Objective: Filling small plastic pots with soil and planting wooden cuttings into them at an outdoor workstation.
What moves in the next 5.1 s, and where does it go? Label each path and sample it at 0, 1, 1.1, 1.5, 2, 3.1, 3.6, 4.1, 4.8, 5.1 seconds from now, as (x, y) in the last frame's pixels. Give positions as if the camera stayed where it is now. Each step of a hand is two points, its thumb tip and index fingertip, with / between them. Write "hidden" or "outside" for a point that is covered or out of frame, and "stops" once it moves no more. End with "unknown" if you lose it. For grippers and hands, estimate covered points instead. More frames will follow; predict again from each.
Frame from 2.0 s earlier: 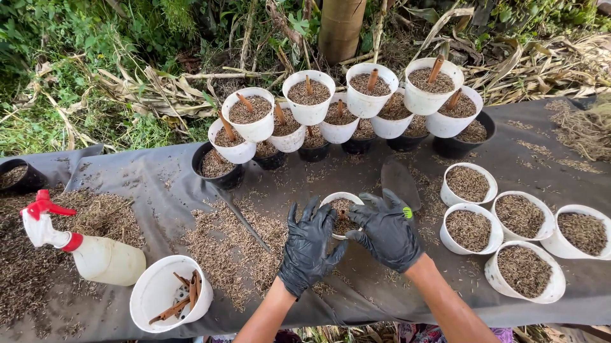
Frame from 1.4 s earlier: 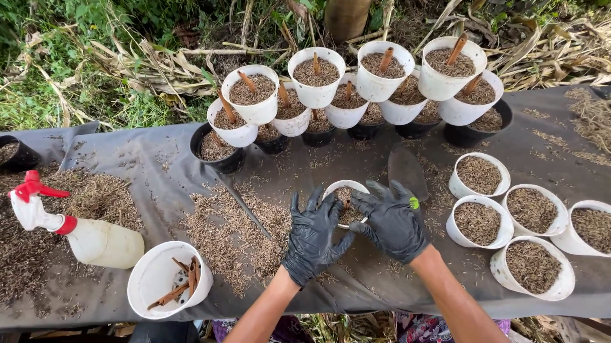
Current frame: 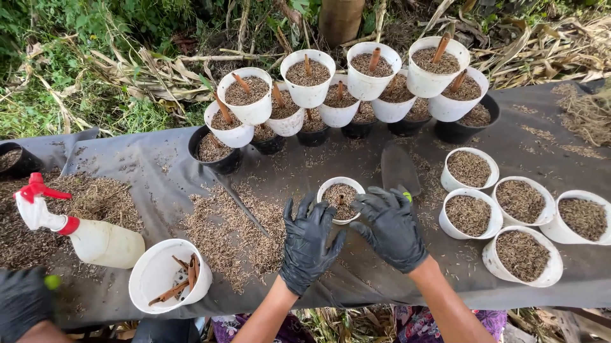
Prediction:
small white pot with soil and cutting: (341, 200) (342, 198) (342, 197) (341, 199) (343, 198) (340, 193) (292, 169) (289, 163) stops
left hand: (349, 228)/(338, 202) (341, 224)/(338, 206) (341, 223)/(338, 205) (346, 220)/(342, 202) (325, 228)/(319, 219) (316, 263)/(311, 252) (314, 265)/(311, 257) (299, 255)/(291, 241) (274, 186)/(257, 180) (310, 221)/(301, 210)
right hand: (350, 224)/(354, 207) (345, 229)/(349, 207) (346, 228)/(351, 207) (347, 227)/(352, 205) (368, 218)/(371, 202) (356, 209)/(355, 203) (309, 180)/(306, 174) (353, 194)/(355, 181) (411, 244)/(422, 229) (406, 234)/(426, 217)

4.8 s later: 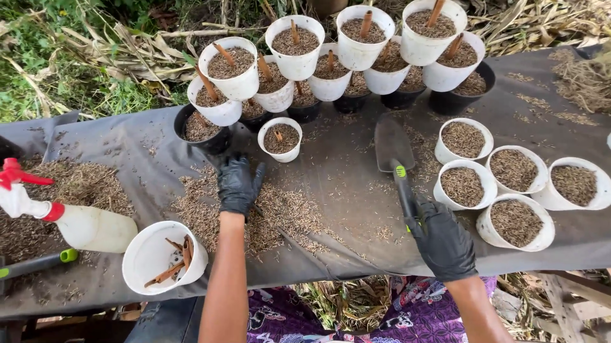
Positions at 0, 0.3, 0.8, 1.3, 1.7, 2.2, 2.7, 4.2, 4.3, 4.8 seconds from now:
black and green garden trowel: (400, 169) (398, 170) (389, 180) (354, 198) (340, 204) (299, 226) (303, 217) stops
small white pot with soil: (464, 186) (464, 186) (464, 186) (464, 186) (464, 186) (464, 186) (464, 186) (434, 185) (411, 181) (366, 177)
left hand: (265, 165)/(248, 160) (304, 198)/(294, 188) (262, 157)/(246, 158) (283, 189)/(285, 193) (264, 205)/(265, 187) (268, 206)/(269, 185) (253, 212)/(261, 178) (246, 244)/(243, 240) (242, 246)/(244, 237) (278, 241)/(247, 220)
right hand: (405, 217)/(415, 203) (400, 208)/(419, 190) (404, 215)/(412, 192) (379, 229)/(368, 202) (369, 235)/(363, 212) (327, 255)/(307, 236) (326, 236)/(321, 219) (426, 213)/(434, 202) (406, 214)/(413, 202) (361, 232)/(365, 205)

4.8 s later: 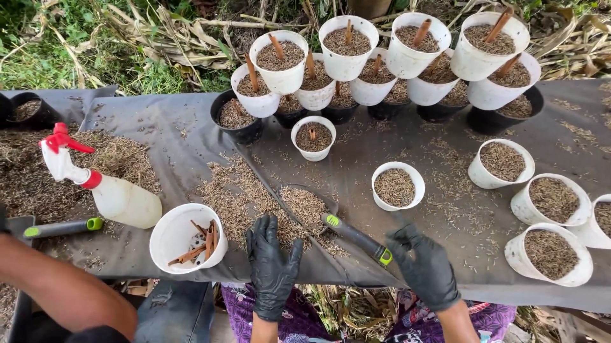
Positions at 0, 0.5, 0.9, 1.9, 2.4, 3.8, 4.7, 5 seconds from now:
black and green garden trowel: (332, 221) (343, 214) (470, 193) (495, 210) (354, 219) (361, 211) stops
brown wooden cutting: (187, 256) (187, 256) (187, 256) (187, 256) (187, 256) (213, 219) (220, 219) (219, 220)
left hand: (301, 240)/(273, 214) (309, 242)/(280, 219) (296, 237)/(282, 221) (296, 244)/(276, 222) (274, 263)/(267, 247) (227, 256)/(218, 254) (247, 215)/(224, 227) (248, 220)/(223, 225)
right hand: (387, 242)/(393, 215) (371, 244)/(355, 220) (528, 226)/(518, 199) (558, 254)/(549, 222) (387, 255)/(385, 232) (387, 244)/(392, 224) stops

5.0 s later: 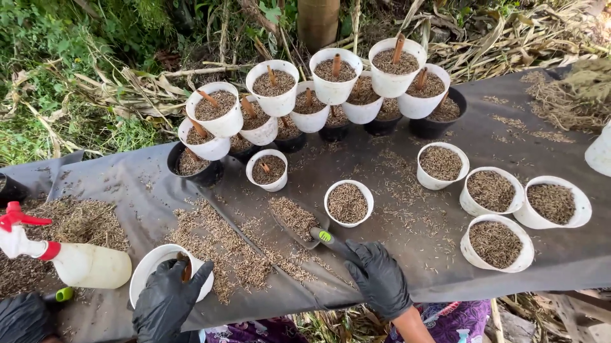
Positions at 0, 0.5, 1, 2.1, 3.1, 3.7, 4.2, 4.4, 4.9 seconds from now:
black and green garden trowel: (323, 235) (322, 234) (311, 238) (306, 244) stops
small white pot with soil: (348, 203) (348, 203) (348, 203) (348, 203) (349, 202) (348, 203) (348, 204) (346, 203) (324, 209)
brown wooden cutting: (183, 267) (126, 263) (235, 260) (365, 258) (354, 199) (353, 200) (354, 199) (352, 198) (329, 208)
left hand: (210, 262)/(190, 271) (143, 264)/(123, 263) (239, 263)/(228, 258) (346, 258)/(347, 250) (368, 218)/(334, 184) (367, 222)/(335, 184) (368, 222)/(334, 184) (366, 220)/(332, 184) (316, 238)/(276, 205)
right hand: (347, 261)/(352, 242) (346, 261)/(351, 240) (338, 262)/(341, 241) (373, 263)/(376, 252) (354, 200)/(352, 196) (350, 200)/(354, 198) (349, 202)/(354, 199) (347, 202)/(353, 199) (347, 149)/(300, 119)

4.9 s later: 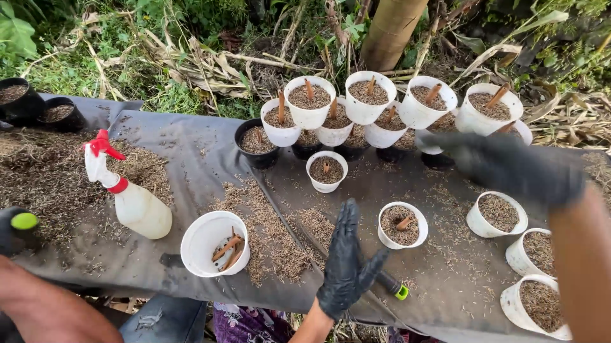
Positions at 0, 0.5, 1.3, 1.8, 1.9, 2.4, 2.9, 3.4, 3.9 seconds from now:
left hand: (385, 247)/(353, 205) (351, 252)/(344, 224) (408, 255)/(396, 202) (414, 251)/(396, 204) (412, 252)/(396, 205) (405, 254)/(389, 216) (412, 252)/(397, 223) (409, 251)/(394, 216) (405, 254)/(398, 224)
right hand: (467, 172)/(431, 132) (243, 281)/(234, 278) (403, 227)/(411, 220) (396, 228)/(399, 220) (399, 226)/(405, 219) (419, 243)/(429, 223) (409, 255)/(413, 235) (404, 254)/(407, 226) (401, 262)/(407, 237)

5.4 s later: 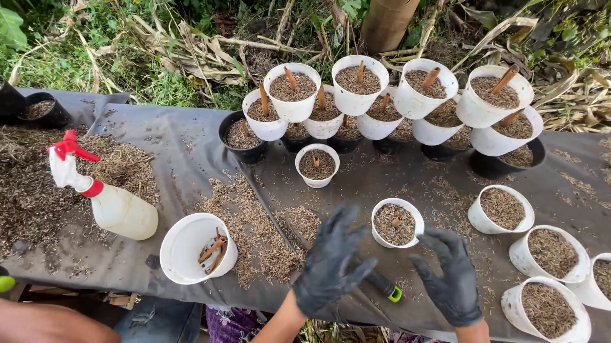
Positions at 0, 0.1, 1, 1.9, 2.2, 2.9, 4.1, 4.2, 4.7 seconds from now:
black and green garden trowel: (334, 250) (334, 250) (459, 227) (482, 227) (494, 232) (432, 257) (379, 264) stops
left hand: (376, 258)/(362, 214) (339, 251)/(317, 208) (271, 261)/(269, 242) (270, 261)/(270, 243) (288, 262)/(283, 241) (276, 277)/(278, 272) (394, 242)/(389, 204) (393, 244)/(390, 208) (396, 256)/(389, 232)
right hand: (409, 259)/(417, 238) (412, 269)/(413, 258) (519, 262)/(510, 232) (546, 253)/(538, 214) (556, 257)/(547, 217) (476, 298)/(468, 270) (387, 256)/(397, 231) (384, 258)/(393, 235) (397, 241)/(402, 207)

